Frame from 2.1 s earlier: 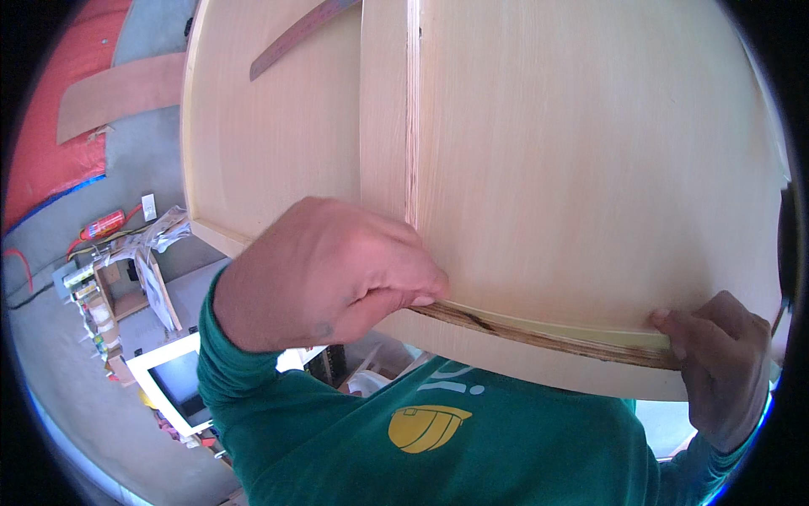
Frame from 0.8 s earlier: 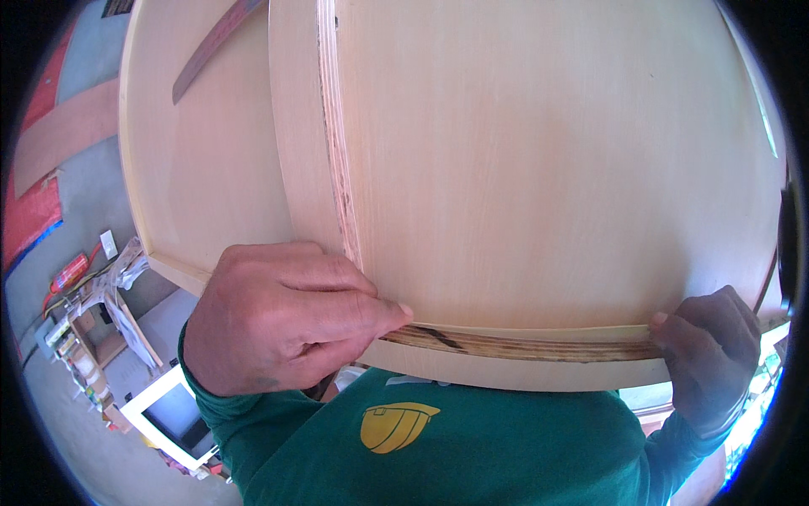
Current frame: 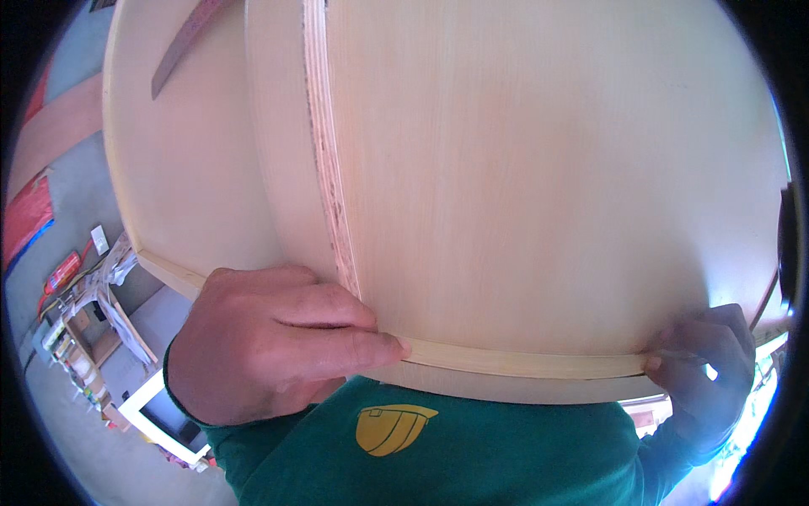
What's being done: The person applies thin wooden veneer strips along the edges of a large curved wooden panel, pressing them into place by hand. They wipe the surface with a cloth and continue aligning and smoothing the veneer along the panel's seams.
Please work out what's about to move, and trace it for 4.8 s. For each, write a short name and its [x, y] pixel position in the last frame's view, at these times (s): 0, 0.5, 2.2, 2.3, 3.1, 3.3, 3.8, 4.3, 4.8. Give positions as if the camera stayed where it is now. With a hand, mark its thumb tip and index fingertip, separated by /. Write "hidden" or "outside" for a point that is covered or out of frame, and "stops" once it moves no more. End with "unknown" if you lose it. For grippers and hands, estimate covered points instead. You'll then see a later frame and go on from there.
thin pale wooden veneer strip: [525, 364] [519, 371] [536, 392] [533, 384] [588, 333] [590, 345] [538, 354] [630, 364] [667, 353]
left hand: [354, 360]/[392, 345] [374, 356]/[366, 336] [350, 345]/[334, 324] [372, 332]/[356, 310] [359, 303]/[337, 283] [355, 294]/[333, 270] [348, 434]/[318, 412] [586, 367]/[599, 354] [608, 357]/[621, 346]
right hand: [654, 359]/[656, 362] [650, 380]/[654, 368] [650, 376]/[662, 362] [653, 383]/[654, 373] [675, 356]/[661, 356] [668, 356]/[663, 353] [661, 355]/[652, 354] [690, 350]/[688, 348] [730, 341]/[729, 337]

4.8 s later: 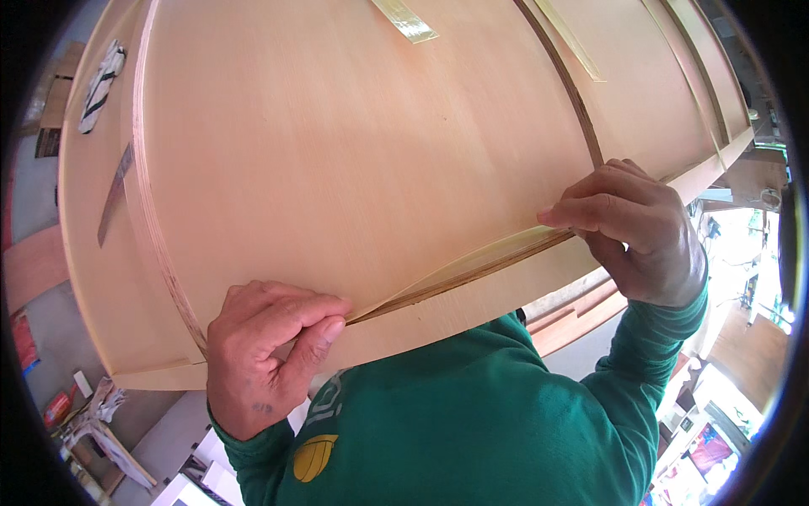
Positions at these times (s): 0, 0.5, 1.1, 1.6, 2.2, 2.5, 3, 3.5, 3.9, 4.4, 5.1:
thin pale wooden veneer strip: [411, 288] [423, 301] [413, 305] [436, 348] [465, 364] [461, 350] [471, 343] [471, 342] [488, 338] [501, 332] [442, 307]
left hand: [333, 321]/[335, 306] [340, 332]/[336, 317] [342, 334]/[338, 317] [356, 361]/[343, 336] [377, 372]/[370, 335] [372, 366]/[366, 335] [373, 358]/[389, 321] [372, 358]/[388, 320] [408, 354]/[367, 313] [418, 352]/[379, 329] [425, 319]/[435, 278]
right hand: [576, 217]/[552, 214] [579, 225]/[560, 229] [593, 226]/[566, 232] [587, 264]/[568, 254] [598, 275]/[579, 258] [589, 241]/[576, 215] [593, 241]/[579, 222] [596, 250]/[578, 232] [624, 257]/[608, 235] [639, 246]/[621, 222] [590, 239]/[570, 233]

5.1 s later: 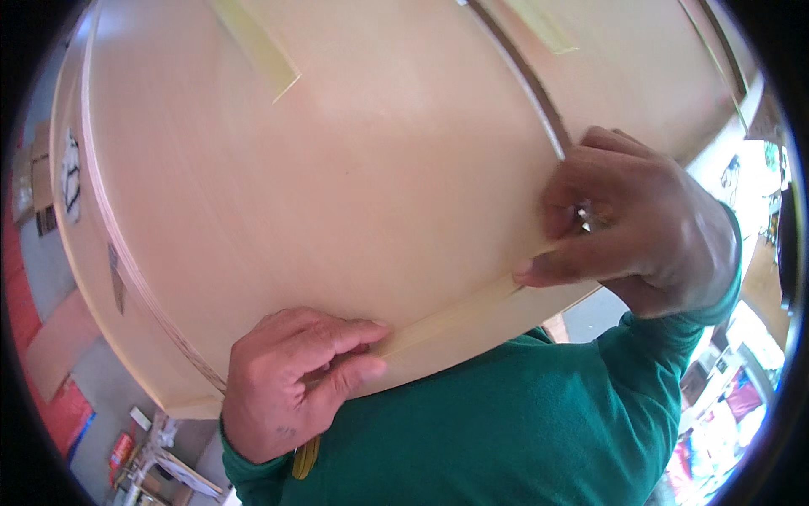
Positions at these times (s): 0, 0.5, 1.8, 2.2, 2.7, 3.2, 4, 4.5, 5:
thin pale wooden veneer strip: [411, 331] [411, 284] [490, 219] [363, 313] [363, 313] [363, 313] [302, 293] [301, 306] [304, 291]
left hand: [373, 369]/[377, 331] [435, 327]/[448, 285] [533, 242]/[525, 222] [332, 321]/[316, 237] [161, 482]/[123, 450] [391, 378]/[365, 445] [299, 293]/[301, 333] [299, 302]/[306, 348] [301, 293]/[306, 335]
right hand: [567, 265]/[531, 273] [569, 241]/[524, 264] [549, 277]/[523, 234] [563, 262]/[517, 232] [584, 228]/[491, 211] [418, 288]/[410, 346] [358, 256]/[320, 327] [358, 267]/[319, 338] [359, 255]/[318, 326]

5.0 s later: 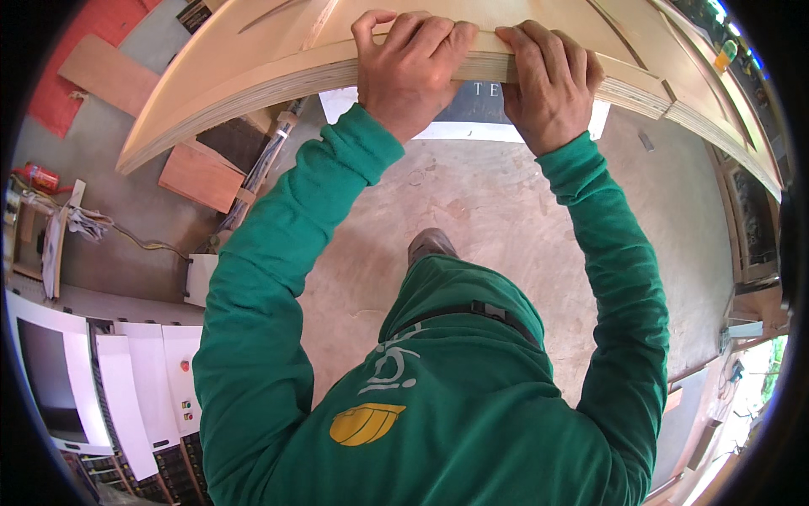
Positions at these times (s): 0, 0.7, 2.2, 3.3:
thin pale wooden veneer strip: [487, 33] [455, 29] [444, 40] [466, 31]
left hand: [445, 73]/[476, 33] [374, 87]/[381, 40] [365, 110]/[355, 46] [305, 113]/[309, 37]
right hand: [510, 72]/[496, 29] [437, 65]/[417, 27] [443, 74]/[413, 36] [416, 82]/[395, 31]

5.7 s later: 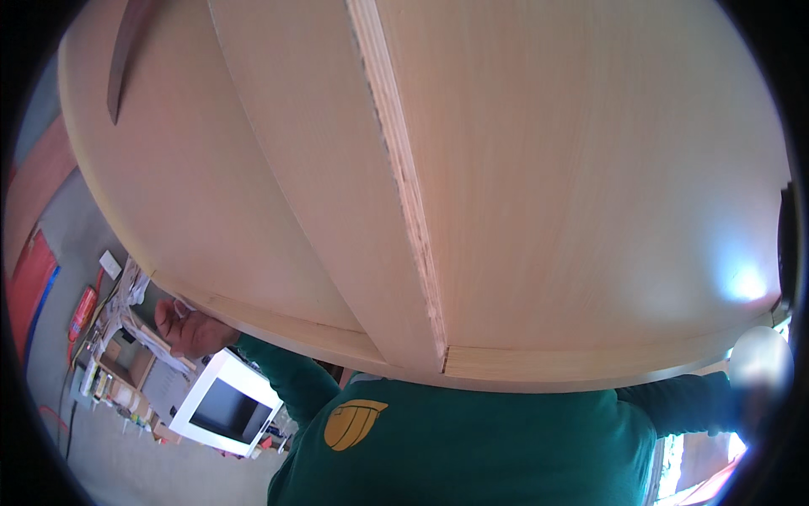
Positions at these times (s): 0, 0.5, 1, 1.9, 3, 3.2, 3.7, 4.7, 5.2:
thin pale wooden veneer strip: [607, 361] [607, 361] [607, 361] [607, 361] [607, 361] [607, 361] [642, 298] [670, 301] [675, 304]
left hand: [169, 352]/[156, 308] [170, 349]/[165, 306] [180, 346]/[173, 298] [184, 336]/[179, 295] [148, 350]/[143, 327] outside [690, 372]/[695, 344] [674, 370]/[687, 352] [661, 376]/[667, 365]

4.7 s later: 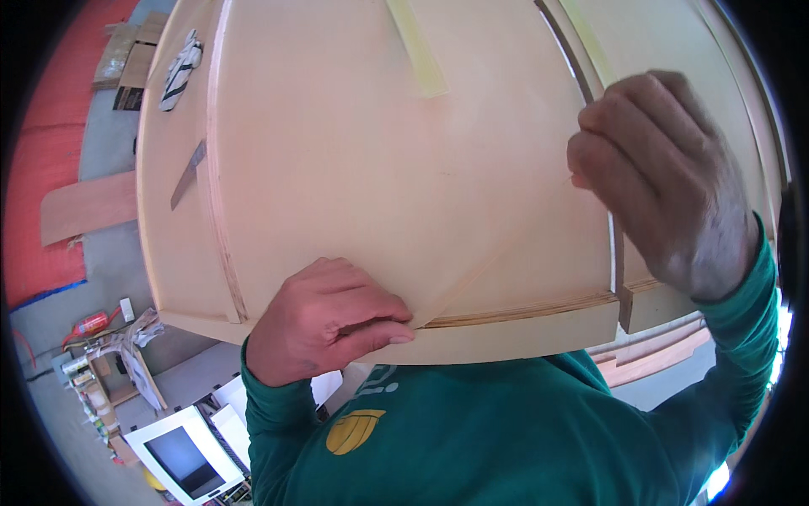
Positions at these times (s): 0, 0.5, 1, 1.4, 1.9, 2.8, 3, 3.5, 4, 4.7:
thin pale wooden veneer strip: [436, 307] [440, 286] [452, 246] [465, 246] [468, 264] [473, 313] [461, 308] [461, 248] [491, 262] [513, 295]
left hand: [404, 339]/[395, 313] [370, 331]/[362, 315] [355, 314]/[347, 316] [360, 307]/[356, 308] [362, 341]/[353, 302] [328, 376]/[294, 324] [327, 374]/[293, 320] [281, 321]/[270, 300] [250, 303]/[254, 294] [252, 312]/[260, 305]
right hand: [596, 184]/[607, 156] [537, 61]/[536, 45] [528, 43]/[530, 33] [621, 83]/[635, 76] [459, 286]/[458, 269] [436, 245]/[401, 210] [416, 215]/[379, 187] [421, 125]/[402, 98] [519, 262]/[474, 257] [524, 288]/[482, 284]

